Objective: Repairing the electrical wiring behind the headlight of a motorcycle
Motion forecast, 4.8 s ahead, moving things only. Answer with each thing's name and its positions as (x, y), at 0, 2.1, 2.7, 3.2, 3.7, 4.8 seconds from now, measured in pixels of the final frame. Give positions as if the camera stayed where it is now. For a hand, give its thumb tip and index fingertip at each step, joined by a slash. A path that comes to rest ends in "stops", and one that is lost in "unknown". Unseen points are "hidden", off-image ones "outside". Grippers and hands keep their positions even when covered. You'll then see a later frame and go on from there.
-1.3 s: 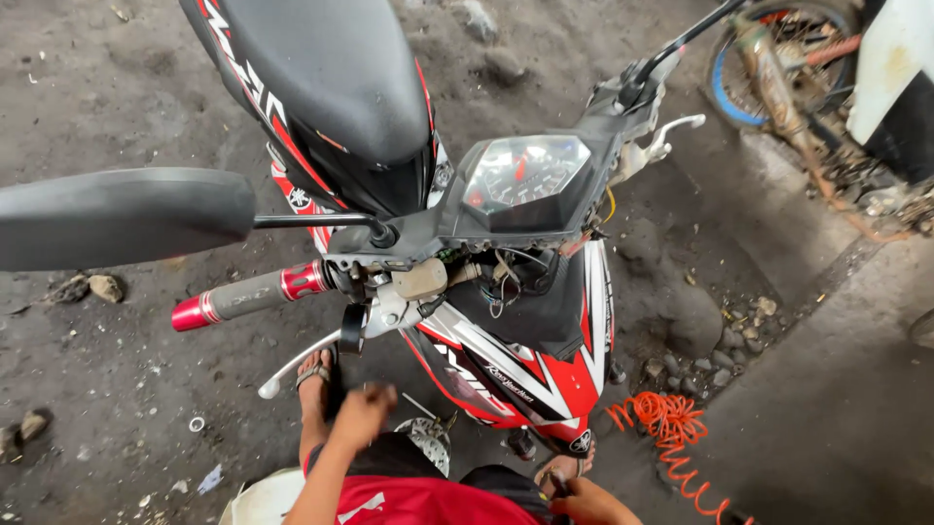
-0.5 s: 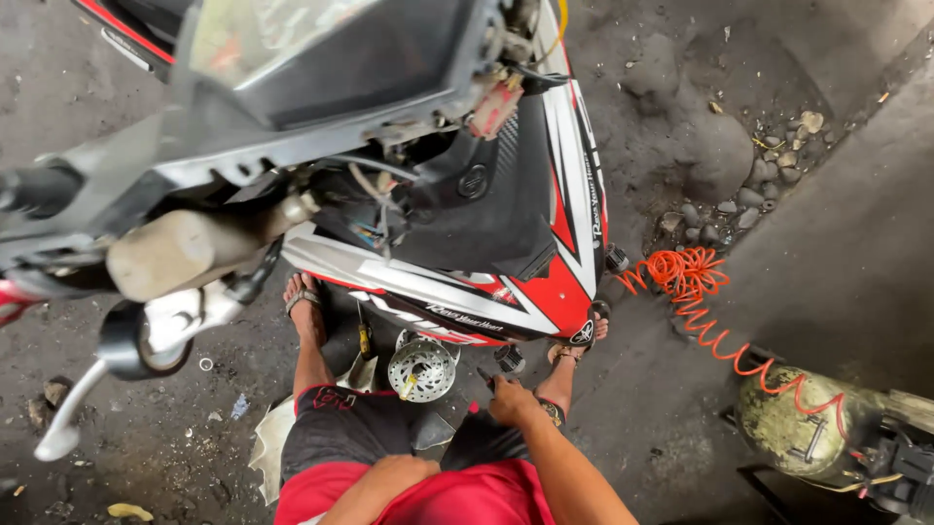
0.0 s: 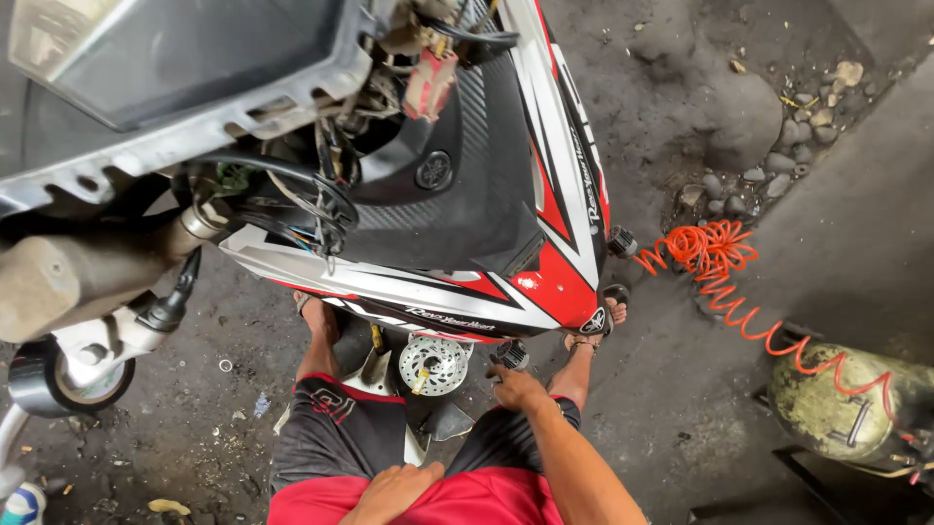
roll of black electrical tape: (70, 376) hidden outside outside outside outside
left hand: (423, 484)/(429, 479) outside outside outside outside unknown

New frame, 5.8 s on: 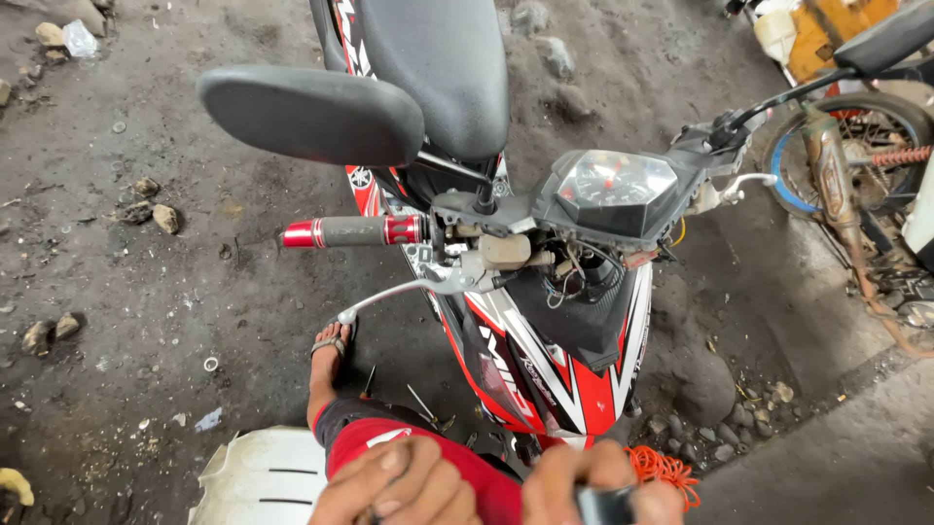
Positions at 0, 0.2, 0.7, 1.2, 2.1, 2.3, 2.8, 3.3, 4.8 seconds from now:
roll of black electrical tape: (606, 506) (525, 423) (344, 328) (425, 286) stops
piece of black electrical tape: (368, 516) (423, 396) (261, 361) (399, 344) (563, 333) (555, 320) (558, 322) (559, 321) (604, 291)
left hand: (402, 440)/(395, 510) (432, 424)/(441, 410) (288, 361)/(269, 354) (385, 346)/(413, 336) (526, 295)/(533, 301) (545, 290)/(545, 303) (569, 288)/(567, 300) (565, 294)/(563, 297) (550, 296)/(539, 284)
right hand: (625, 498)/(596, 504) (536, 438)/(506, 429) (348, 331)/(353, 339) (435, 308)/(451, 285) (561, 344)/(565, 348) (551, 328)/(546, 327) (561, 326)/(553, 326) (561, 326)/(554, 324) (601, 296)/(587, 296)

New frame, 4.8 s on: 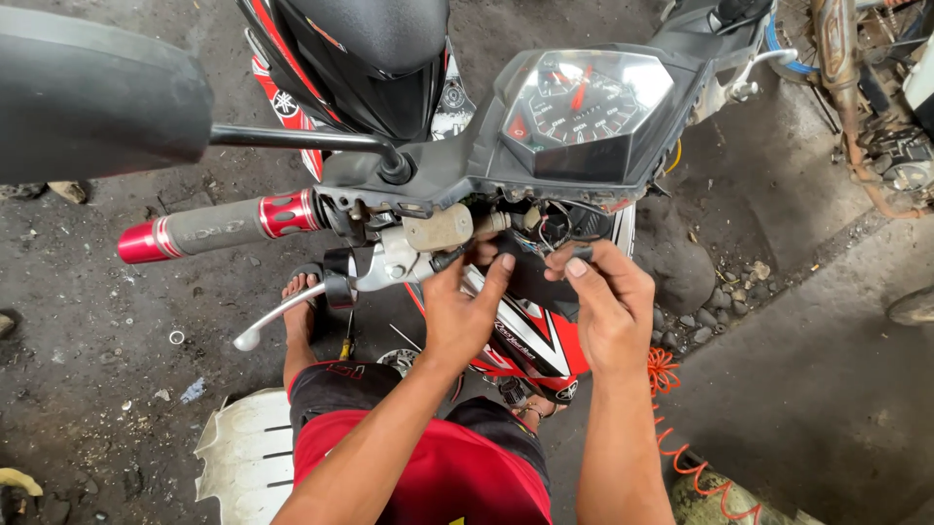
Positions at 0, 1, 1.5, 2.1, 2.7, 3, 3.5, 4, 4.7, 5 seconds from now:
piece of black electrical tape: (578, 255) (593, 247) hidden hidden (581, 230) (598, 289) (560, 282) (572, 271) (540, 248) (535, 248)
bundle of headlight wires: (537, 238) (553, 236) (533, 224) (520, 229) (542, 241) (535, 244) (535, 241) (542, 238) (530, 239) (532, 240)
left hand: (511, 260)/(496, 245) (545, 257)/(537, 223) (525, 242)/(515, 243) (486, 246)/(483, 242) (525, 261)/(518, 244) (522, 260)/(517, 240) (517, 288)/(518, 275) (522, 246)/(527, 237) (512, 247)/(526, 246) (511, 248)/(525, 244)
right hand: (575, 265)/(557, 263) (585, 255)/(566, 254) (576, 235)/(557, 251) (573, 236)/(579, 269) (580, 240)/(568, 238) (582, 296)/(572, 282) (553, 293)/(540, 269) (567, 286)/(548, 245) (540, 259)/(544, 236) (538, 256)/(544, 234)

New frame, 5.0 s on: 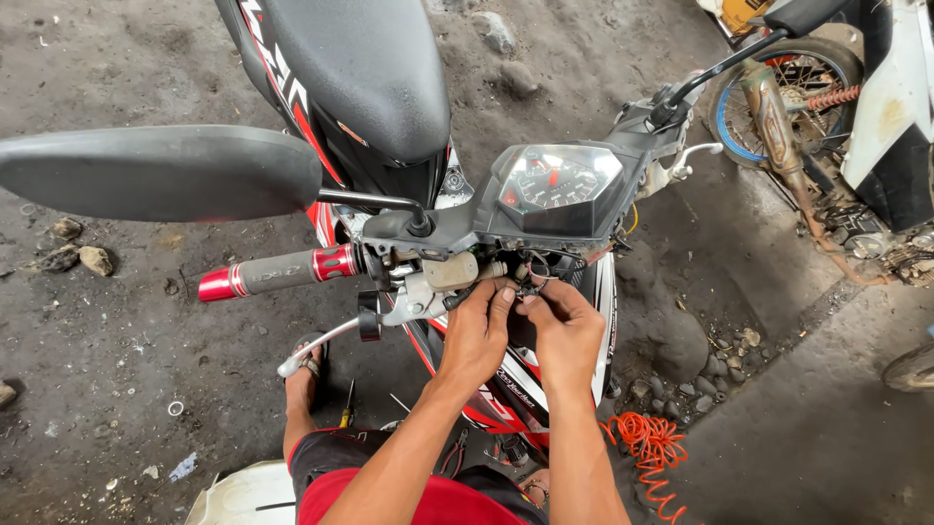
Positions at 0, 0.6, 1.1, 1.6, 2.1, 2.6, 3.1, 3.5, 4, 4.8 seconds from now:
piece of black electrical tape: (525, 292) (519, 289) (519, 290) (526, 283) (526, 286) (528, 286) (531, 297) (530, 307) (526, 321) (530, 300)
left hand: (506, 288)/(517, 287) (508, 284)/(508, 274) (505, 290)/(505, 280) (513, 285)/(522, 275) (509, 288)/(521, 283) (512, 284)/(524, 275) (524, 288)/(532, 291) (521, 283)/(529, 299) (519, 289)/(530, 287) (521, 302)/(518, 301)
right hand: (528, 297)/(533, 280) (511, 297)/(519, 295) (508, 299)/(519, 298) (526, 288)/(528, 291) (525, 290)/(529, 295) (527, 294)/(531, 296) (526, 301)/(529, 308) (531, 314)/(525, 327) (534, 324)/(523, 346) (552, 274)/(524, 302)

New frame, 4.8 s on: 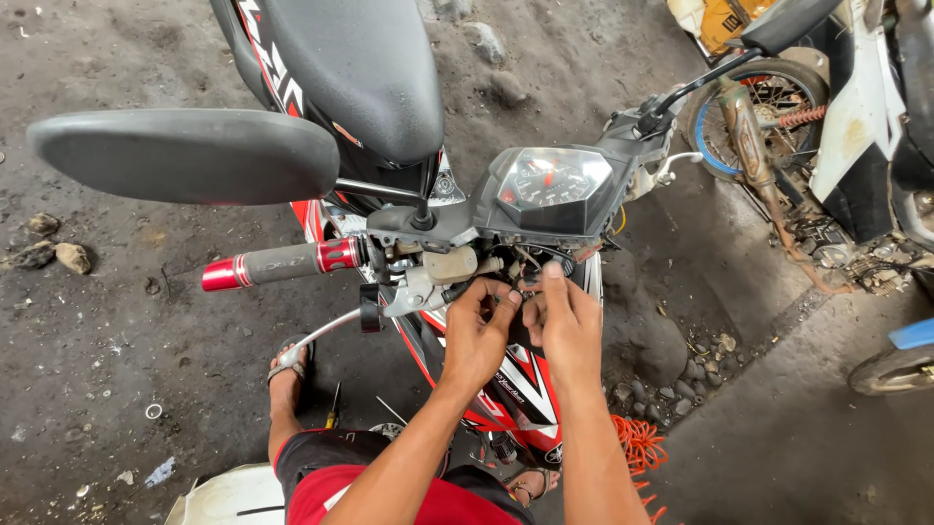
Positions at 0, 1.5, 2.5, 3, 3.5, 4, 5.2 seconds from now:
left hand: (518, 297)/(515, 297) (525, 301)/(528, 285) (523, 300)/(527, 301) (531, 303)/(530, 309) (531, 306)/(532, 318) (531, 292)/(528, 310) (517, 296)/(521, 307)
right hand: (548, 269)/(521, 296) (543, 298)/(539, 281) (533, 309)/(527, 287) (528, 316)/(525, 335) (532, 323)/(524, 341) (539, 330)/(532, 353) (558, 272)/(534, 305)

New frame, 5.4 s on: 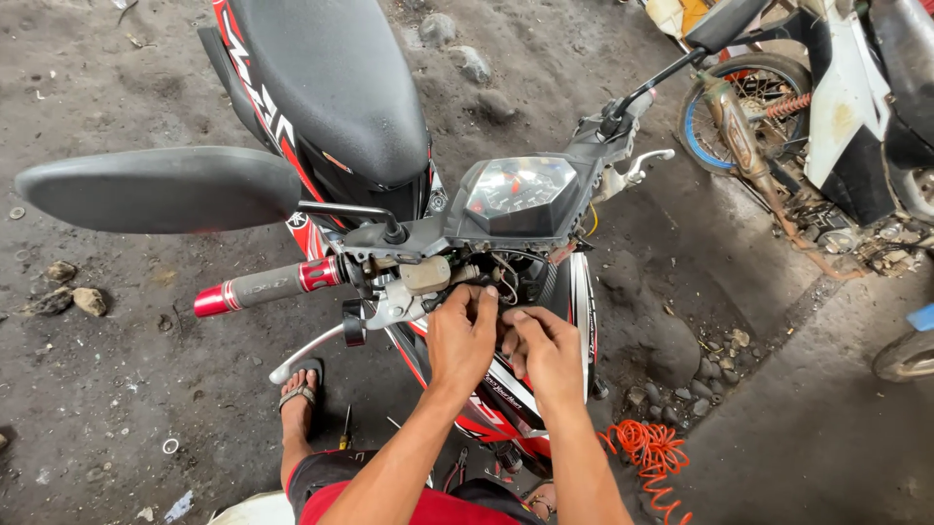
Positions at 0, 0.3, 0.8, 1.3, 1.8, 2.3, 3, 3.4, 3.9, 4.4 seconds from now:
left hand: (491, 292)/(492, 306) (489, 288)/(487, 302) (503, 305)/(503, 289) (505, 304)/(504, 303) (502, 308)/(501, 312) (510, 298)/(488, 320) (492, 321)/(496, 302) (491, 306)/(497, 308) (499, 300)/(495, 295) (493, 305)/(485, 304)
right hand: (516, 316)/(501, 316) (511, 315)/(502, 302) (515, 310)/(512, 295) (506, 316)/(504, 305) (504, 324)/(501, 331) (507, 337)/(522, 354) (491, 329)/(501, 344) (508, 315)/(498, 298) (515, 307)/(510, 296) (515, 330)/(506, 307)

